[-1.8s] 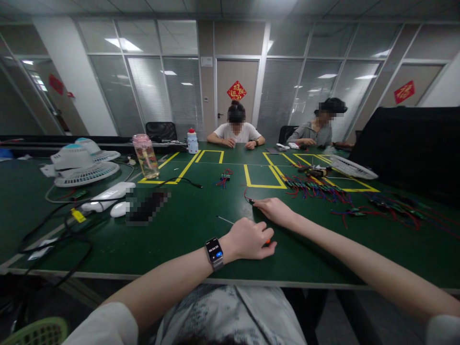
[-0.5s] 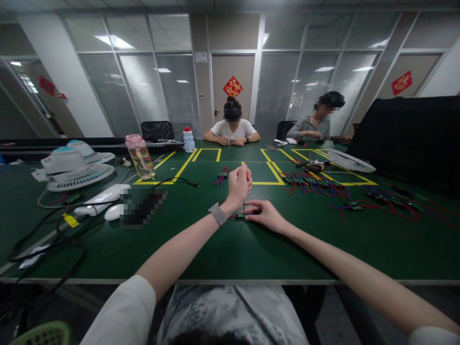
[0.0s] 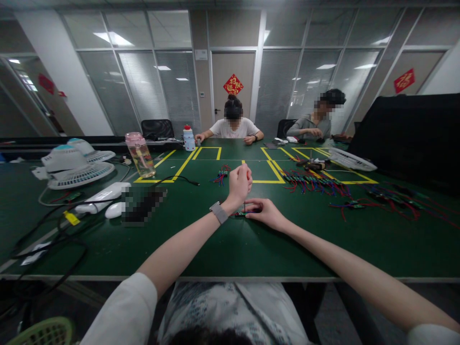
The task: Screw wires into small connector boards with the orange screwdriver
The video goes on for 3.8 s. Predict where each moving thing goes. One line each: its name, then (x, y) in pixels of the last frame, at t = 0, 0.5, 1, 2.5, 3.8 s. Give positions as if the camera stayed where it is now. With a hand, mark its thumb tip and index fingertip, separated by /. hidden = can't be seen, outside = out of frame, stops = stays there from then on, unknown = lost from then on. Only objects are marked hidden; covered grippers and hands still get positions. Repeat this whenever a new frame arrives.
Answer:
left hand: (247, 163)/(248, 177) (246, 162)/(247, 176) (255, 169)/(261, 178) (245, 172)/(254, 166) (243, 172)/(250, 166)
right hand: (245, 217)/(241, 204) (245, 217)/(241, 205) (246, 216)/(243, 214) stops

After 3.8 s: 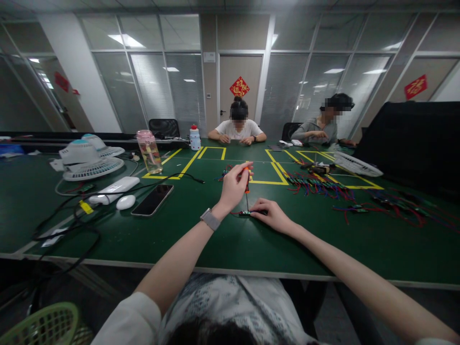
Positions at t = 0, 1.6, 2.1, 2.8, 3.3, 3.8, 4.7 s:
left hand: (248, 170)/(255, 165) (253, 173)/(258, 168) (252, 172)/(257, 167) (255, 173)/(261, 169) (263, 182)/(267, 169) (262, 181)/(267, 172) (260, 178)/(265, 174)

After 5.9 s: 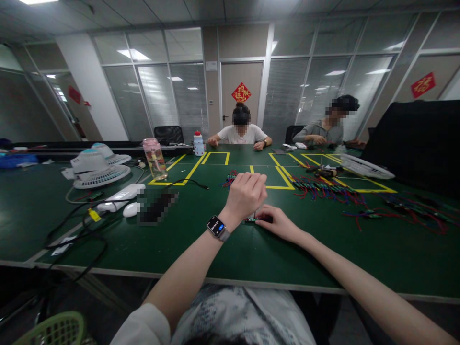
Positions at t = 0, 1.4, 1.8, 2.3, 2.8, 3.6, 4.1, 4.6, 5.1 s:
left hand: (264, 186)/(266, 179) (261, 179)/(262, 177) (254, 176)/(259, 170) (257, 177)/(263, 172) (261, 180)/(261, 178) (256, 178)/(264, 170) (258, 178)/(263, 173) (262, 181)/(262, 177) (257, 179)/(263, 174)

